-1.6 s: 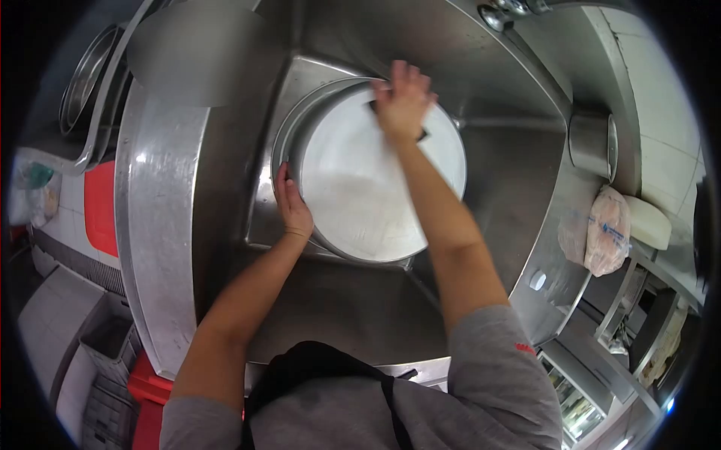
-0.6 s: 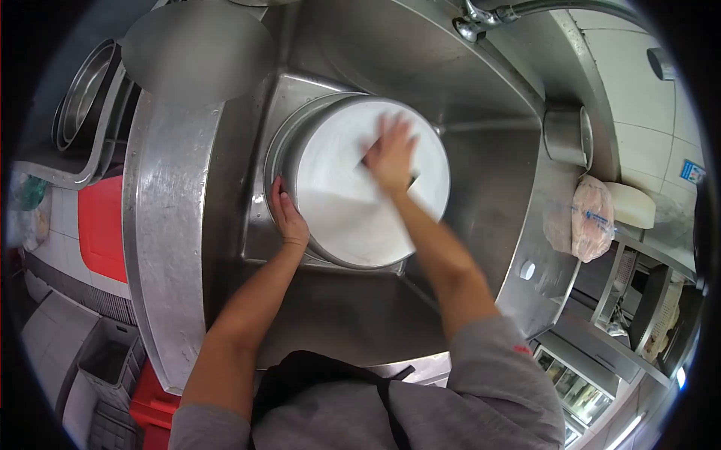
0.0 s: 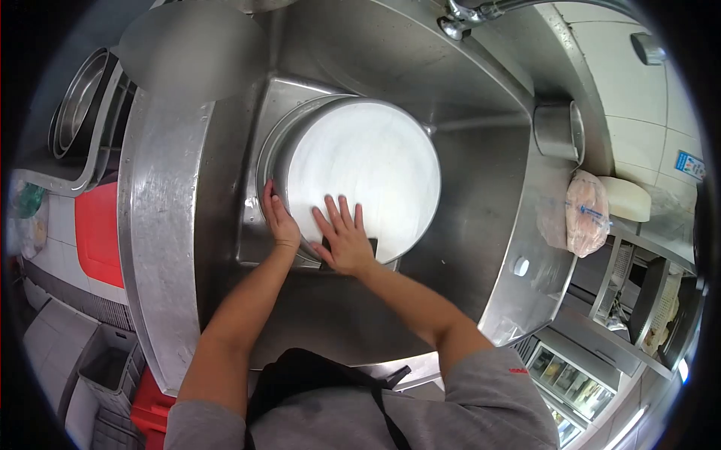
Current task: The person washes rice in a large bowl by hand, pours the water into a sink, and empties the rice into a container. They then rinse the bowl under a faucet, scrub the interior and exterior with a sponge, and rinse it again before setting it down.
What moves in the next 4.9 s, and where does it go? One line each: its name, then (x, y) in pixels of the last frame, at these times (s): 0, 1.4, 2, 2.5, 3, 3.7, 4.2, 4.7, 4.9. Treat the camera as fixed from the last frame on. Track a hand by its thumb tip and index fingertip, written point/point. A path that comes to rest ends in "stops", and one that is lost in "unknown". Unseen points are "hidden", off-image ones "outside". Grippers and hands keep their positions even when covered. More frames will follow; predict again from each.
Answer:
large metal bowl: (354, 181) (354, 186) (354, 185) (354, 184) (358, 187) (371, 203) (371, 203) (361, 191) (362, 190)
dark scouring sponge: (350, 250) (383, 147) (356, 250) (354, 255) (357, 224) outside (390, 204) (406, 224) (352, 243)
left hand: (273, 195)/(270, 181) (272, 194)/(271, 180) (273, 195)/(271, 181) (274, 194)/(272, 180) (275, 180)/(263, 164) unknown
right hand: (312, 234)/(314, 197) (362, 123)/(384, 100) (330, 233)/(338, 201) (325, 240)/(337, 204) (357, 240)/(354, 225) unknown

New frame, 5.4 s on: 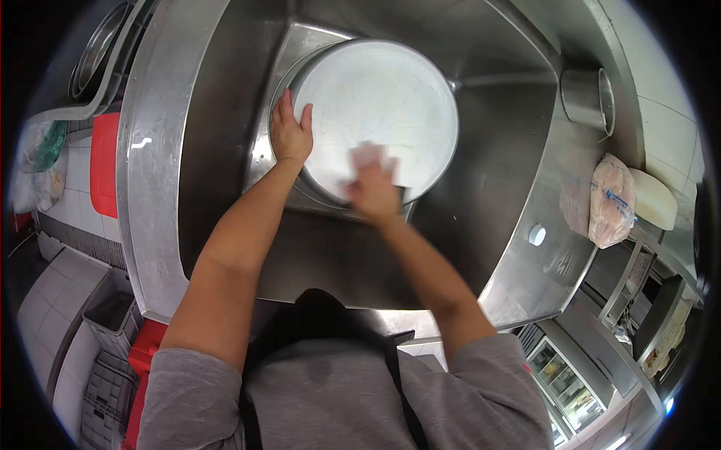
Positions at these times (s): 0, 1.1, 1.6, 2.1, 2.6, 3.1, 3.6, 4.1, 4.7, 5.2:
dark scouring sponge: (381, 196) (349, 126) (363, 154) (388, 184) (419, 160) (436, 139) (429, 103) (372, 63) (334, 169) (344, 147)
left hand: (310, 106)/(286, 90) (292, 108)/(286, 92) (289, 108)/(285, 94) (289, 109)/(286, 95) (289, 106)/(285, 94) (288, 109)/(286, 96) (287, 105)/(286, 91) (271, 100)/(286, 90) (266, 97)/(287, 88) (282, 99)/(284, 92)
right hand: (345, 184)/(358, 150) (313, 101)/(322, 72) (325, 144)/(330, 112) (351, 179)/(357, 144) (398, 148)/(410, 120) (423, 117)/(448, 101) (415, 79)/(437, 63) (334, 48)/(345, 22) (291, 176)/(287, 140) (306, 130)/(317, 97)

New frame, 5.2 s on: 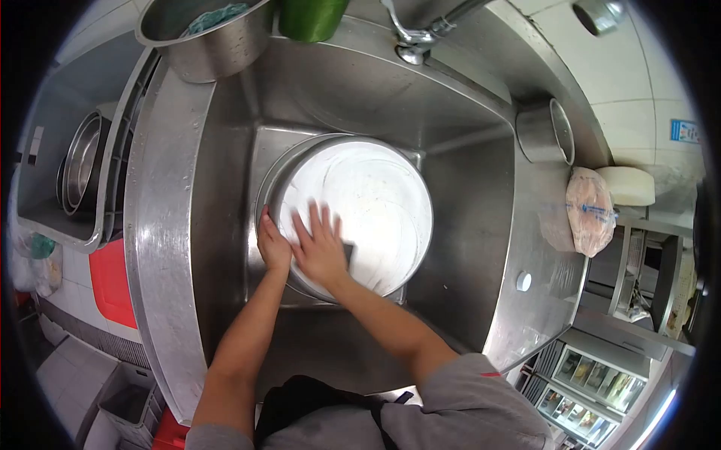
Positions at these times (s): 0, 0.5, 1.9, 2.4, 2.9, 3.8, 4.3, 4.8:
dark scouring sponge: (331, 255) (330, 207) (406, 245) (374, 279) (358, 278) (349, 183) (425, 224) (287, 234)
left hand: (266, 216)/(266, 206) (268, 212)/(257, 198) (354, 176)/(357, 177) (350, 182)/(352, 183) (339, 170)/(341, 172) (335, 175)/(337, 177) (348, 172)/(352, 178) (348, 174)/(348, 184)
right hand: (294, 244)/(297, 213) (288, 192)/(296, 161) (374, 235)/(384, 205) (338, 275)/(341, 242) (317, 275)/(323, 240) (322, 168)/(335, 142) (406, 208)/(411, 190) (258, 253)/(259, 244)

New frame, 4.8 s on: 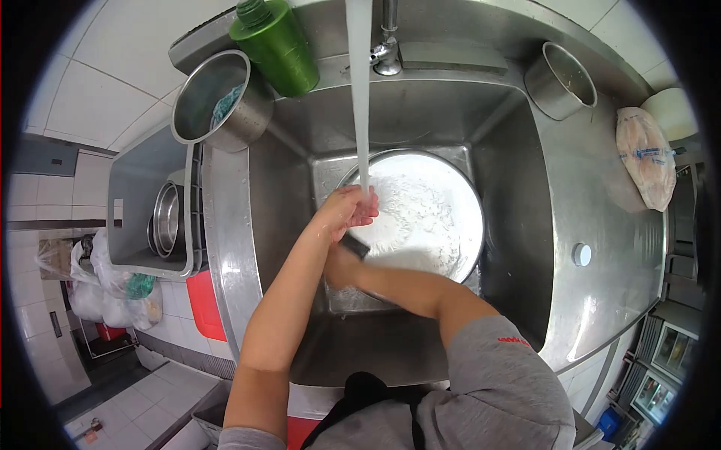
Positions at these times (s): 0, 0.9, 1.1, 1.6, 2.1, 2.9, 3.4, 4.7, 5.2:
large metal bowl: (406, 223) (406, 223) (406, 223) (406, 223) (406, 223) (406, 223) (405, 227) (403, 255) (395, 252)
dark scouring sponge: (351, 247) (445, 276) (378, 266) (401, 217) (461, 194) (466, 238) (385, 182) (451, 218) (440, 229)
chrome faucet lever: (375, 54) (375, 54) (375, 54) (375, 54) (363, 57) (359, 52) stops
left hand: (370, 187)/(374, 195) (380, 194)/(386, 197) (368, 188)/(375, 191) (401, 173)/(395, 174) (347, 54)/(358, 78) (314, 240)/(315, 239) (340, 260)/(336, 261) (388, 188)/(360, 199) (350, 182)/(336, 196)
right hand: (328, 267)/(329, 260) (409, 265)/(418, 235) (337, 275)/(330, 255) (367, 207)/(372, 188) (433, 187)/(442, 161) (441, 229)/(450, 204) (357, 182)/(359, 166) (399, 222)/(411, 178) (389, 250)/(388, 213)

